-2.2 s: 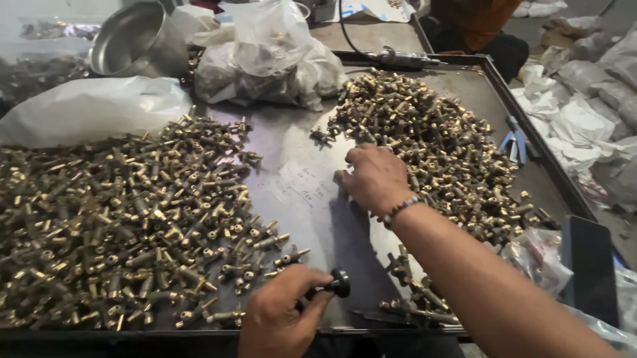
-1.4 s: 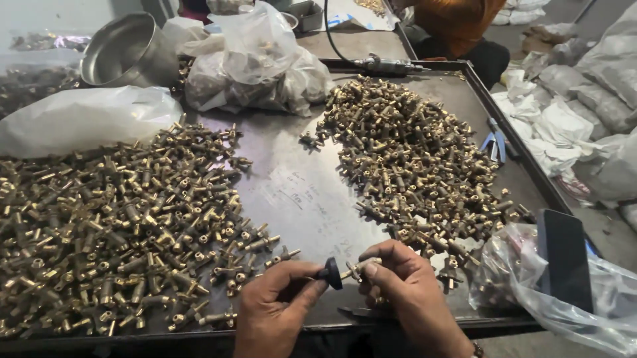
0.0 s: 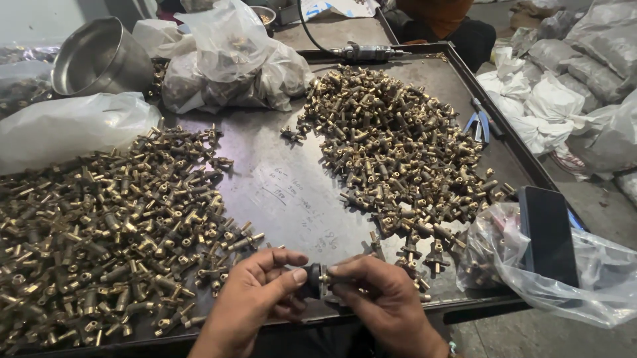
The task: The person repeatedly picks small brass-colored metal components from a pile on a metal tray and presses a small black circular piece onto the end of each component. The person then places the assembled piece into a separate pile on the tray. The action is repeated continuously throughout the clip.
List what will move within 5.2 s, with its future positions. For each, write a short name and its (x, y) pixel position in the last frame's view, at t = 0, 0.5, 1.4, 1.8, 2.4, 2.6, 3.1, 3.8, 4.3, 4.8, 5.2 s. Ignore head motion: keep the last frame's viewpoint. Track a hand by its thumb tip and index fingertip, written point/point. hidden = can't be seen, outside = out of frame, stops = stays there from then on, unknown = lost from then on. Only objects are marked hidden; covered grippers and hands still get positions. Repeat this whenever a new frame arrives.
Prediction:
black round knob: (314, 280) (326, 275) (319, 274) (318, 274) (325, 261) (323, 261) (322, 275) (324, 271) (329, 278) (354, 256) (309, 244)
brass valve component: (331, 279) (344, 275) hidden hidden hidden hidden hidden hidden hidden hidden hidden
brass valve component: hidden hidden hidden (355, 267) (354, 254) (350, 256) (338, 272) (355, 232) (275, 246) stops
brass valve component: hidden hidden hidden hidden hidden hidden hidden hidden hidden (372, 242) (357, 244)
left hand: (300, 276)/(305, 265) (310, 282)/(310, 270) (309, 283)/(306, 266) (307, 284)/(304, 267) (315, 274)/(313, 261) (313, 273)/(313, 260) (310, 279)/(315, 272) (313, 282)/(311, 271) (319, 288)/(318, 274) (343, 263)/(338, 260) (301, 253)/(298, 238)
right hand: (339, 290)/(334, 277) (348, 276)/(339, 269) (361, 261)/(357, 249) (355, 285)/(346, 258) (363, 259)/(357, 244) (363, 264)/(356, 253) (350, 281)/(344, 270) (368, 235)/(356, 219) (367, 255)/(367, 236) (368, 254)/(379, 233) (365, 260)/(361, 245)

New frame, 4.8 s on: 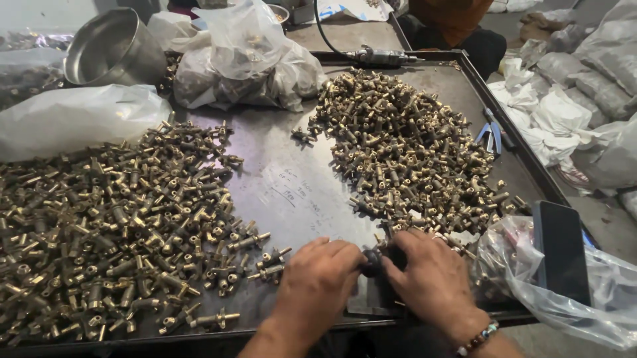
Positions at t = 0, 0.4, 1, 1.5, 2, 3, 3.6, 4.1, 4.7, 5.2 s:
black round knob: (370, 263) (325, 247) (352, 262) (361, 269) (349, 274) (332, 278) (334, 280) (340, 269) (372, 275) (369, 278)
brass valve component: (386, 249) (372, 250) (369, 261) (374, 269) (370, 273) hidden hidden hidden hidden hidden
brass valve component: hidden hidden hidden hidden hidden (406, 272) (393, 254) (388, 262) (386, 275) (384, 280)
left hand: (358, 269)/(353, 265) (316, 256)/(314, 241) (341, 270)/(340, 257) (351, 277)/(348, 262) (337, 278)/(342, 264) (320, 289)/(319, 272) (341, 295)/(335, 276) (336, 271)/(334, 258) (360, 280)/(360, 266) (357, 284)/(361, 271)
right hand: (382, 260)/(394, 239) (380, 267)/(376, 251) (381, 275)/(373, 259) (379, 280)/(371, 263) (379, 286)/(371, 272) (407, 284)/(412, 271) (399, 266)/(396, 256) (400, 273)/(395, 261) (389, 286)/(383, 272) (391, 288)/(385, 279)

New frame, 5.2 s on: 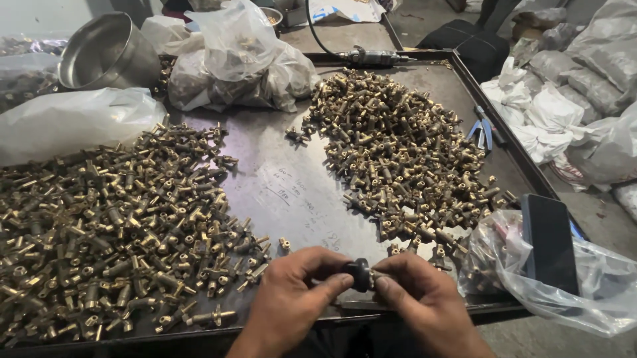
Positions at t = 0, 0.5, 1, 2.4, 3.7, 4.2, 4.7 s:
black round knob: (359, 274) (339, 267) (341, 274) (357, 260) (336, 270) (340, 269) (349, 270)
brass valve component: (375, 276) (382, 238) hidden hidden hidden hidden hidden
brass valve component: hidden hidden (396, 266) (373, 263) hidden hidden hidden
brass valve component: hidden (400, 291) (400, 291) hidden hidden (381, 295) (376, 268)
left hand: (348, 281)/(352, 268) (329, 277)/(324, 265) (330, 283)/(327, 273) (347, 270)/(347, 258) (327, 280)/(323, 270) (332, 279)/(326, 272) (339, 281)/(337, 267)
right hand: (382, 285)/(376, 276) (399, 239)/(384, 231) (406, 273)/(384, 248) (383, 250)/(373, 261) (324, 250)/(321, 192) (392, 302)/(380, 286) (386, 281)/(385, 271)

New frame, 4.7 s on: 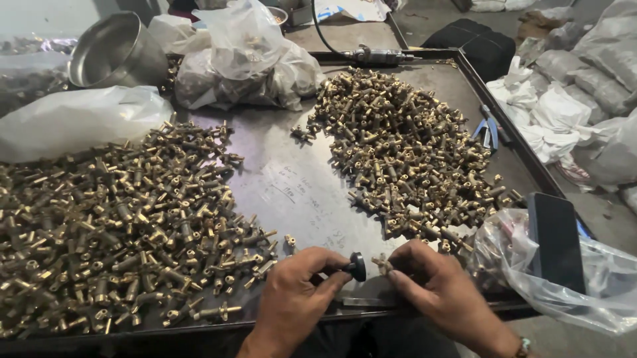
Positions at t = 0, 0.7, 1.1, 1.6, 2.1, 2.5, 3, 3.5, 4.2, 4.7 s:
black round knob: (356, 266) (364, 275) (352, 273) (360, 271) (350, 266) (342, 262) (339, 257) (329, 246) (340, 253) (355, 256)
brass valve component: (383, 265) (377, 275) (367, 272) (375, 269) hidden hidden hidden hidden hidden hidden
handful of brass components: hidden hidden hidden (385, 201) (385, 201) (383, 200) (382, 231) (394, 263) stops
brass valve component: hidden hidden hidden hidden hidden hidden hidden hidden (372, 220) (374, 247)
left hand: (347, 277)/(344, 263) (354, 280)/(351, 268) (342, 275)/(345, 265) (349, 279)/(346, 268) (328, 275)/(325, 261) (334, 272)/(329, 258) (331, 268)/(325, 256) (320, 256)/(311, 242) (331, 265)/(325, 254) (345, 267)/(343, 255)
right hand: (393, 278)/(392, 268) (381, 284)/(371, 273) (376, 280)/(372, 266) (386, 269)/(376, 271) (296, 241)/(297, 175) (350, 189)/(362, 146) (358, 238)/(356, 212) (318, 203)/(323, 191) (371, 218)/(357, 207) (391, 251)/(380, 241)

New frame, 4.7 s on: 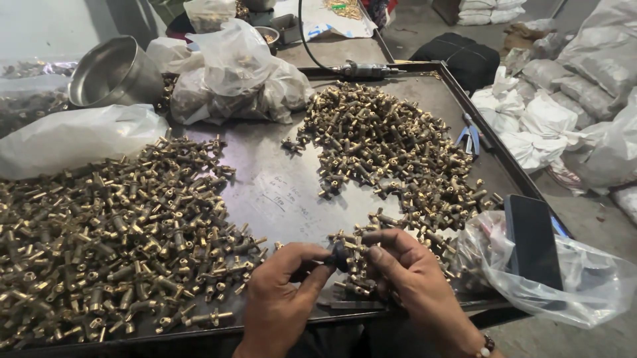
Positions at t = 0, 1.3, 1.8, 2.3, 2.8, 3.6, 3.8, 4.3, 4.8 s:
black round knob: (338, 257) outside (285, 328) (284, 295) (303, 269) (337, 260) (342, 262) (338, 280) (307, 267)
brass valve component: (358, 249) outside (350, 299) hidden hidden hidden hidden hidden hidden
brass valve component: hidden hidden hidden hidden (353, 238) (358, 258) (361, 261) (359, 276) (343, 232)
left hand: (328, 268)/(326, 257) outside (272, 345)/(266, 329) (270, 309)/(266, 294) (294, 282)/(290, 264) (323, 272)/(322, 255) (330, 275)/(329, 259) (327, 291)/(330, 277) (299, 281)/(293, 268)
right hand: (375, 251)/(365, 242) outside (359, 301)/(362, 316) (370, 230)/(353, 218) (355, 241)/(354, 236) (372, 260)/(363, 259) (375, 262)/(365, 260) (363, 283)/(361, 277) (355, 235)/(347, 242)

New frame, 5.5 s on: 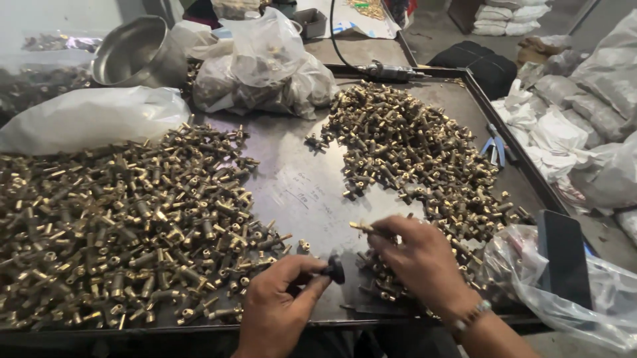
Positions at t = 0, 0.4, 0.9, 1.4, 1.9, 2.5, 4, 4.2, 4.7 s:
black round knob: (335, 270) (346, 267) (350, 290) (366, 284) (328, 273) (336, 273) (367, 282) (351, 268) (335, 273)
brass valve component: (370, 230) (366, 266) (366, 288) (381, 286) hidden hidden hidden hidden hidden
brass valve component: hidden hidden hidden hidden (377, 249) (377, 248) (382, 280) (395, 266) hidden
left hand: (326, 280)/(322, 268) (336, 278)/(337, 265) (337, 287)/(342, 283) (351, 297)/(350, 283) (319, 283)/(314, 271) (327, 285)/(325, 271) (351, 293)/(352, 279) (339, 277)/(338, 268) (325, 285)/(322, 273)
right hand: (372, 241)/(371, 233) (381, 280)/(370, 267) (382, 298)/(374, 280) (392, 288)/(383, 289) (375, 254)/(379, 239) (380, 256)/(383, 244) (386, 274)/(381, 292) (406, 252)/(392, 270) (381, 307)/(384, 291)

